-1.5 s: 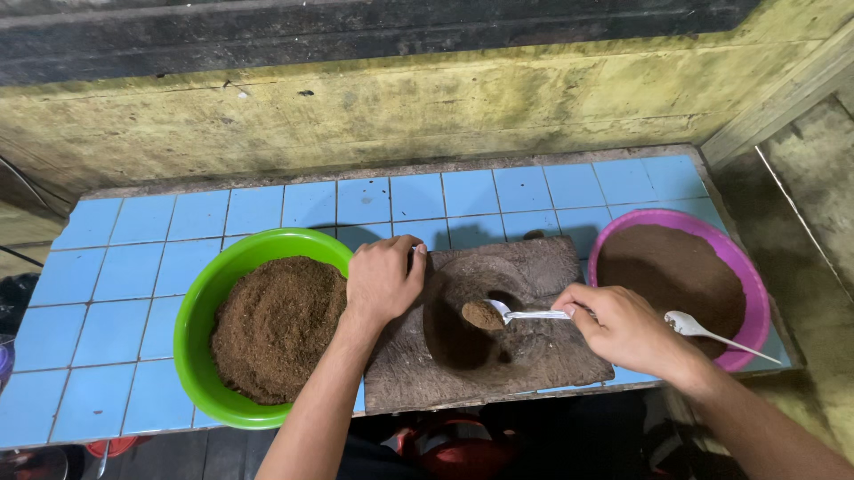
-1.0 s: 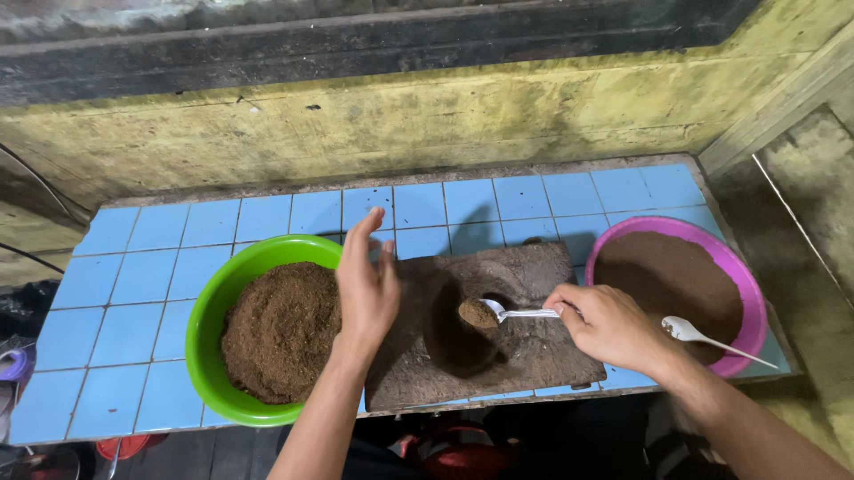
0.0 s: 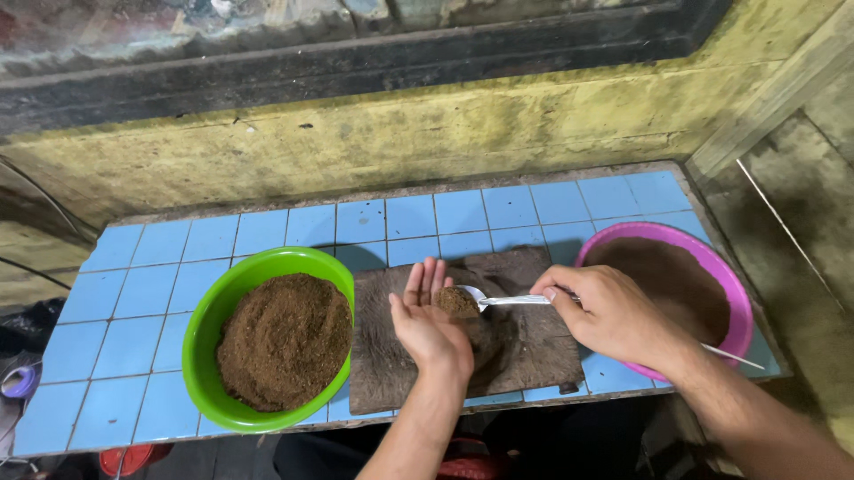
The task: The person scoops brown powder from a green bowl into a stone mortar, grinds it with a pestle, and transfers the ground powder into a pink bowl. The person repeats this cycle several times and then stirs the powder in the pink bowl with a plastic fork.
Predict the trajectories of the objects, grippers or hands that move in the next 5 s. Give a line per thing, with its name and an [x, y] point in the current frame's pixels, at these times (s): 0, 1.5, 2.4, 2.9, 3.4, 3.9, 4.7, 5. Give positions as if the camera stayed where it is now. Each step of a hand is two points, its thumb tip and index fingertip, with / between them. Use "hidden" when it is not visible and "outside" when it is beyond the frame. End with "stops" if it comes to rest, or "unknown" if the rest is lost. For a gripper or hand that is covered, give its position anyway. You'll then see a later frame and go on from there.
metal spoon: [498, 300] [726, 272] [582, 299] [445, 336] [448, 340] [470, 322] [477, 319] [477, 307]
left hand: [390, 296]/[418, 264] [584, 292]/[588, 278] [421, 265]/[427, 241] [404, 286]/[400, 259] [406, 292]/[402, 261] stops
right hand: [548, 292]/[538, 299] [748, 310]/[747, 308] [635, 321]/[630, 315] [485, 366]/[468, 350] [479, 366]/[473, 354] [505, 344]/[494, 334] [513, 327]/[498, 322] [513, 320]/[501, 314]

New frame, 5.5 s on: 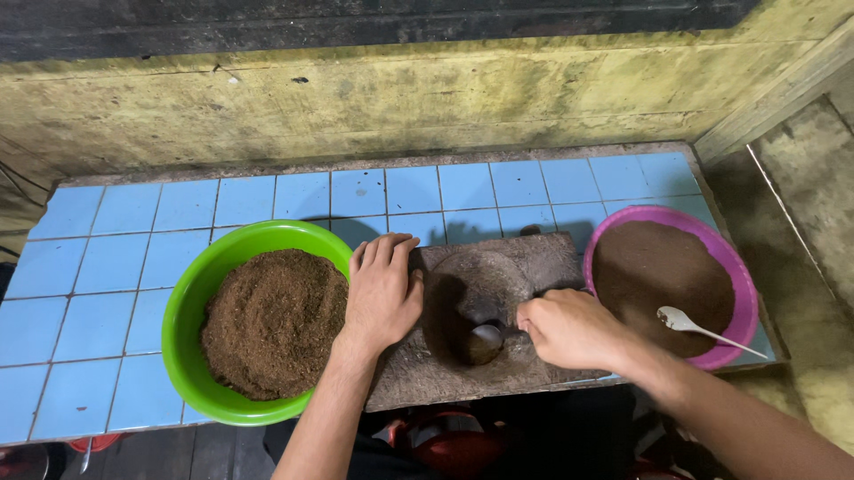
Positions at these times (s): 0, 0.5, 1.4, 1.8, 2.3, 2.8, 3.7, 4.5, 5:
metal spoon: [502, 331] [507, 345] [514, 308] [521, 296] [610, 292] [726, 304] [727, 294] [676, 287] [476, 315]
left hand: [417, 278]/[416, 244] [418, 278]/[416, 244] [341, 257]/[356, 226] [397, 288]/[432, 251] [500, 261]/[554, 236] [605, 264]/[647, 250] [593, 286]/[618, 277] [465, 268]/[470, 243] [412, 285]/[406, 248]
right hand: [528, 332]/[536, 342] [531, 326]/[539, 342] [563, 294]/[548, 308] [577, 282]/[562, 299] [665, 287]/[644, 299] [791, 314]/[766, 320] [756, 329]/[753, 316] [716, 320]/[706, 306] [509, 343]/[493, 320]

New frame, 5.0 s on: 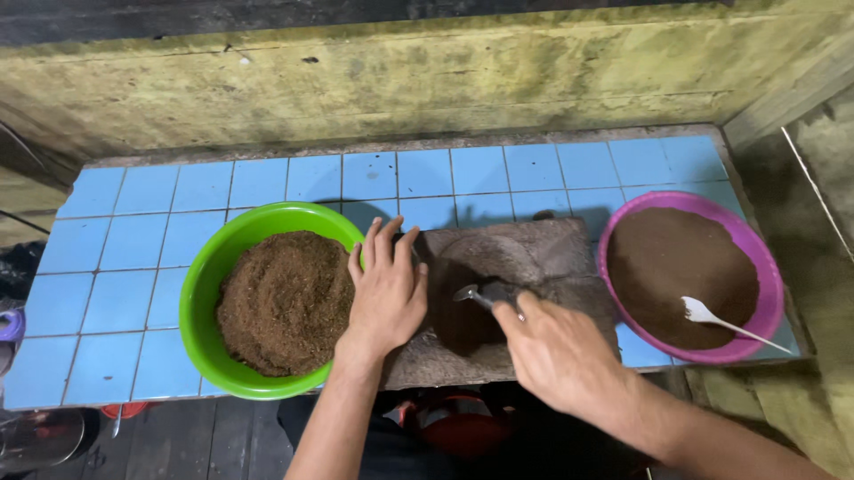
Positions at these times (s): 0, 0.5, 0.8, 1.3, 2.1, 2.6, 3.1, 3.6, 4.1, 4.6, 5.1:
metal spoon: [486, 301] [494, 302] [485, 329] [492, 318] [488, 304] [504, 293] [507, 316] [514, 316] [520, 308] [525, 288] [618, 286]
left hand: [422, 269]/[417, 232] [420, 270]/[417, 233] [421, 272]/[416, 233] [421, 275]/[416, 234] [421, 276]/[416, 233] [420, 276]/[417, 233] [417, 275]/[418, 233] [417, 275]/[418, 233] [413, 265]/[408, 225] [406, 276]/[442, 245] [515, 256]/[565, 233]
right hand: [519, 331]/[503, 306] [527, 331]/[515, 310] [517, 361]/[502, 349] [555, 332]/[532, 317] [535, 340]/[514, 330] [542, 312]/[528, 306] [543, 327]/[544, 337] [556, 301]/[561, 318] [564, 292]/[563, 310] [582, 271]/[565, 295] [686, 280]/[661, 296]

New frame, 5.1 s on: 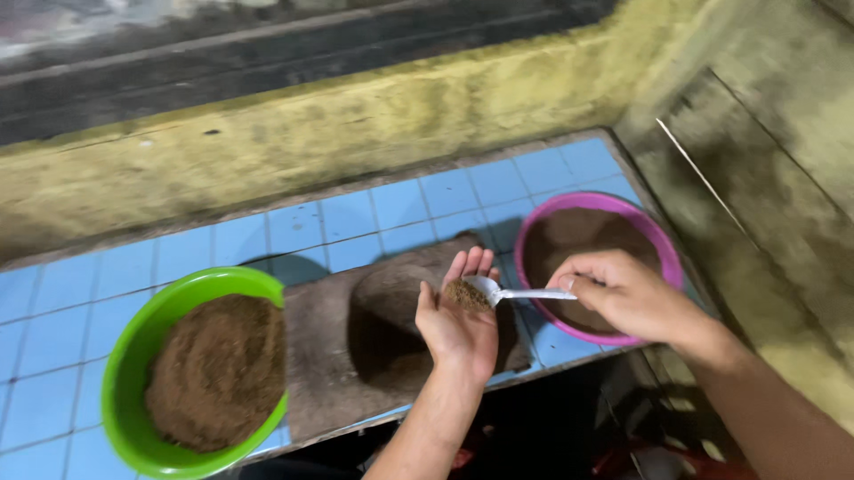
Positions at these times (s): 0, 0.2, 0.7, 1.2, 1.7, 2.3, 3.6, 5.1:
metal spoon: [514, 293] [579, 286] [641, 264] [640, 223] [627, 246] [416, 327] [414, 349] [439, 358]
left hand: [423, 283]/[465, 253] [492, 276]/[531, 252] [547, 278]/[567, 270] [561, 269]/[567, 264] [552, 264]/[572, 245] [330, 349]/[310, 300] [333, 353]/[319, 302] [336, 353]/[322, 304]
right hand: [566, 276]/[551, 295] [636, 281]/[620, 292] [679, 275]/[667, 271] [661, 249]/[658, 245] [670, 264]/[658, 261] [456, 351]/[446, 340] [442, 375]/[440, 373] [475, 329]/[466, 344]

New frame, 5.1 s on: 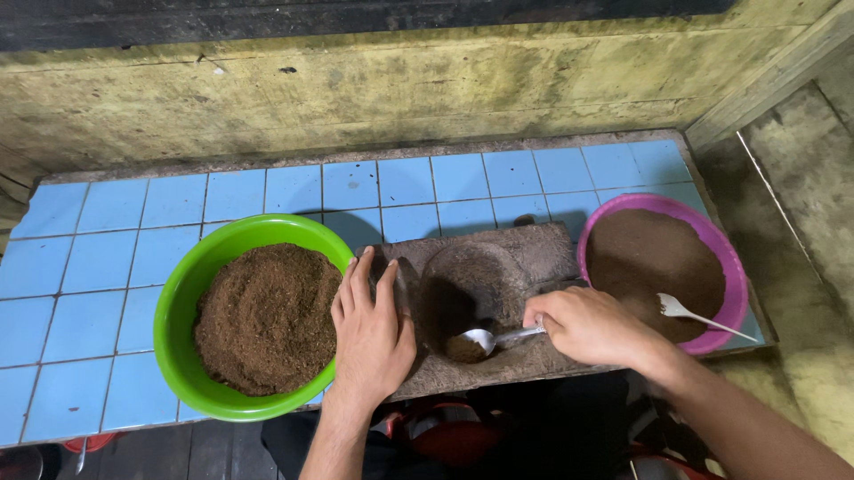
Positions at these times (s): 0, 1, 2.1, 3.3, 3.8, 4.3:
metal spoon: [500, 339] [513, 294] [750, 282] [731, 263] [723, 278] [698, 295]
left hand: [401, 318]/[394, 265] [385, 293]/[414, 258] [623, 237]/[679, 217] [586, 228]/[616, 204] [580, 232]/[601, 213] [589, 237]/[598, 226]
right hand: [545, 316]/[529, 330] [583, 280]/[559, 293] [823, 297]/[797, 303] [760, 295]/[756, 281] [753, 313]/[747, 301] [731, 331]/[725, 318]

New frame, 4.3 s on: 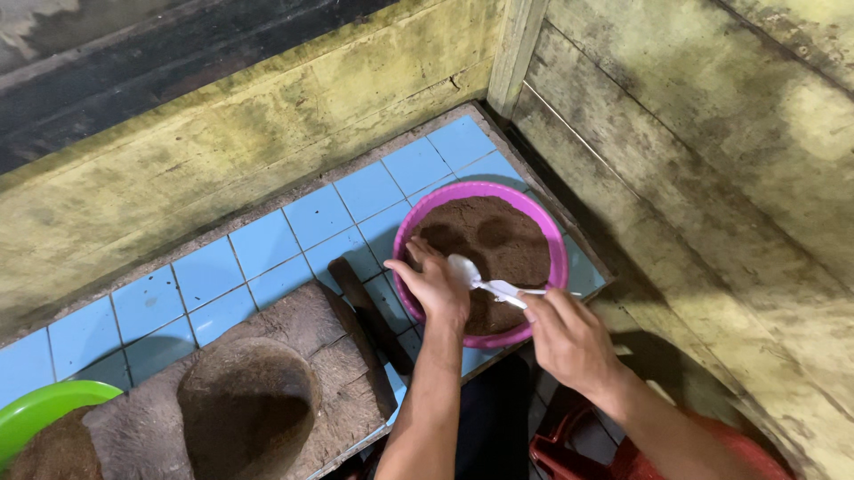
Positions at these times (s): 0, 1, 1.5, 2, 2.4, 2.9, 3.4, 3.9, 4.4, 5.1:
metal spoon: [490, 288] [507, 278] [471, 283] [256, 391] [254, 396] [256, 393] [253, 416] [268, 398] [282, 380] [285, 429]
left hand: [386, 264]/[409, 239] [382, 270]/[413, 225] [186, 395]/[281, 297] outside/[64, 444] outside [146, 436]/[144, 377] [160, 429]/[147, 382] [168, 428]/[147, 384] [172, 426]/[151, 384] [167, 422]/[154, 383]
right hand: [530, 313]/[520, 302] [547, 306]/[540, 288] [516, 323]/[508, 297] [297, 397]/[291, 383] [287, 401]/[287, 383] [291, 407]/[286, 394] [293, 432]/[289, 427] [312, 411]/[307, 410] [318, 385]/[316, 377] [307, 388]/[315, 402]

